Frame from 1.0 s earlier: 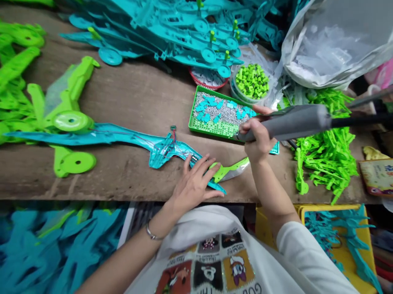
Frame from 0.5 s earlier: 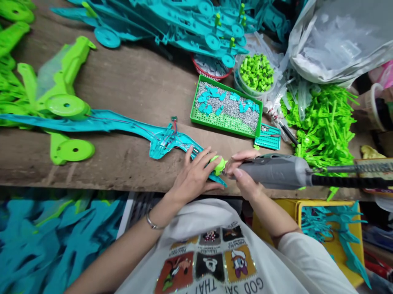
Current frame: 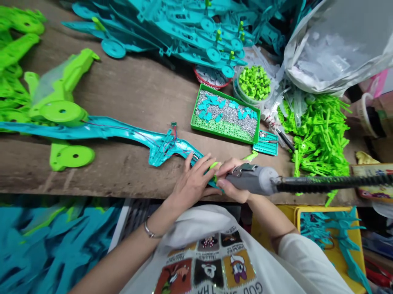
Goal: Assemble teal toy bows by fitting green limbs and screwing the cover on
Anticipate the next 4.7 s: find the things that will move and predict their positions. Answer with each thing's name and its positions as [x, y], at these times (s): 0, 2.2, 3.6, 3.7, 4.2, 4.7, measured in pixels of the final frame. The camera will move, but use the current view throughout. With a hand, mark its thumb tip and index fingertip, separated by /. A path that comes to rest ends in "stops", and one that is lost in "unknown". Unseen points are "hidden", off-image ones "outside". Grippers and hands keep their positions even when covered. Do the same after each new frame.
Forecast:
grey electric screwdriver: hidden [270, 162] [301, 149] [298, 149] [308, 148] [313, 167]
left hand: [219, 185]/[222, 167] [232, 189]/[235, 169] [231, 189]/[235, 168] [231, 188]/[235, 169] [231, 189]/[234, 168] [244, 166]/[241, 164]

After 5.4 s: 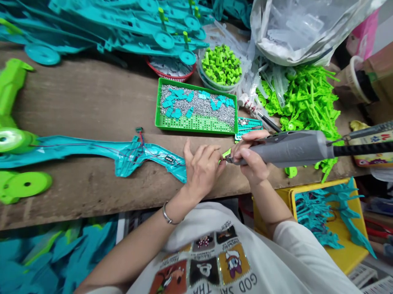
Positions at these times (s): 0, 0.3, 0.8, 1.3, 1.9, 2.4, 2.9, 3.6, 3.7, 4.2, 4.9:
grey electric screwdriver: [286, 149] [291, 143] [281, 134] [266, 124] [247, 106] [233, 97] stops
teal bow half with wiring: [129, 155] [129, 155] [129, 155] [129, 155] [124, 156] [171, 169] [196, 176] [201, 184] stops
green bow limb with clear blade: [225, 154] [225, 154] [225, 154] [225, 154] [211, 167] [248, 165] [261, 166] [260, 172] stops
left hand: [222, 159]/[222, 159] [226, 167]/[225, 153] [219, 169]/[223, 159] [219, 169]/[223, 159] [107, 161]/[119, 136] [158, 174]/[170, 157] [198, 155]/[195, 150] [200, 156]/[195, 152] [200, 156]/[195, 150] [202, 163]/[195, 148] [197, 168]/[191, 152]
right hand: [242, 152]/[243, 141] [255, 137]/[257, 129] [256, 130]/[260, 126] [244, 129]/[246, 126] [220, 126]/[241, 108] [221, 178]/[221, 164] [231, 178]/[227, 170] [208, 187]/[201, 184] [207, 186]/[201, 186] [200, 184]/[199, 180] [213, 170]/[213, 166]

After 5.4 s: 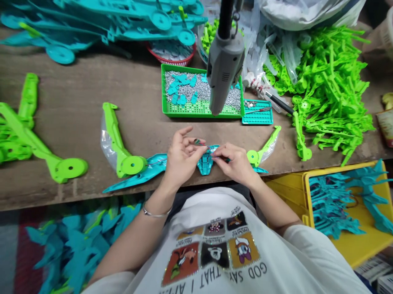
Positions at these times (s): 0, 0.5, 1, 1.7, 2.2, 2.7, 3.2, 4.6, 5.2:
left hand: [208, 149]/[193, 130] [214, 157]/[200, 136] [208, 157]/[205, 143] [211, 154]/[206, 133] [215, 155]/[210, 134] [210, 154]/[205, 133] [210, 155]/[210, 138] [210, 151]/[212, 145] [210, 150]/[210, 147]
right hand: [215, 158]/[212, 159] [217, 159]/[217, 156] [211, 145]/[211, 134] [221, 151]/[211, 146] [223, 151]/[215, 137] [221, 154]/[216, 146] [219, 154]/[214, 146] [228, 150]/[216, 142] [224, 147]/[213, 148]

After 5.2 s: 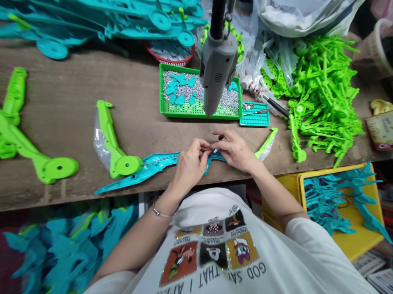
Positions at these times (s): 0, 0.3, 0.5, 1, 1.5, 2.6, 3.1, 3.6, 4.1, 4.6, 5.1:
left hand: [208, 151]/[208, 148] [207, 151]/[207, 147] [207, 151]/[207, 146] [208, 153]/[208, 142] [208, 153]/[208, 141] [211, 156]/[215, 152] [211, 153]/[212, 154] [210, 154]/[209, 154] [209, 153]/[203, 139] stops
right hand: [221, 148]/[211, 149] [219, 149]/[213, 154] [217, 151]/[213, 155] [215, 151]/[214, 150] [215, 150]/[213, 151] [220, 153]/[217, 156] [222, 145]/[217, 145] [217, 149]/[211, 150] [213, 148]/[210, 146] [213, 149]/[210, 151] [210, 145]/[210, 143]

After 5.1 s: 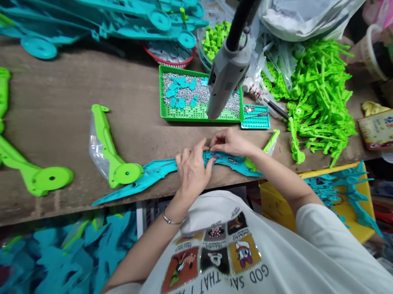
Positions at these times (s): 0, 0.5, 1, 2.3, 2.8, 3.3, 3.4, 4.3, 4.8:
left hand: [213, 157]/[205, 140] [213, 157]/[205, 140] [212, 160]/[208, 142] [213, 161]/[217, 157] [214, 158]/[215, 155] [215, 156]/[216, 154] [213, 157]/[216, 154] [218, 168]/[218, 152] [214, 167]/[219, 153]
right hand: [212, 148]/[212, 147] [211, 150]/[212, 149] [211, 156]/[209, 149] [221, 159]/[220, 159] [259, 162]/[263, 157] [254, 164]/[258, 159] [254, 164]/[257, 159] [258, 164]/[258, 161] [257, 166]/[258, 163]

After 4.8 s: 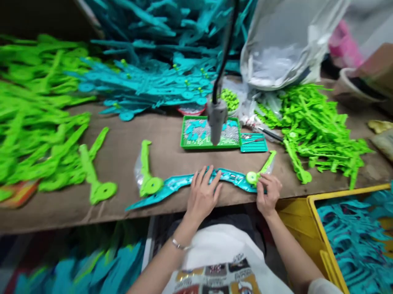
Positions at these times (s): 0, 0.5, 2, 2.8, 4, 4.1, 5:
teal bow cover: hidden hidden [199, 71] [268, 194] [241, 178] [230, 173] [212, 172]
left hand: [220, 185]/[223, 172] [217, 185]/[223, 170] [219, 186]/[222, 172] [217, 189]/[220, 174] [215, 188]/[217, 177] stops
right hand: [260, 184]/[260, 181] [265, 180]/[266, 175] [199, 67]/[190, 64] [307, 202]/[290, 193] [253, 185]/[258, 178] [242, 179]/[246, 167] [225, 181]/[220, 167]

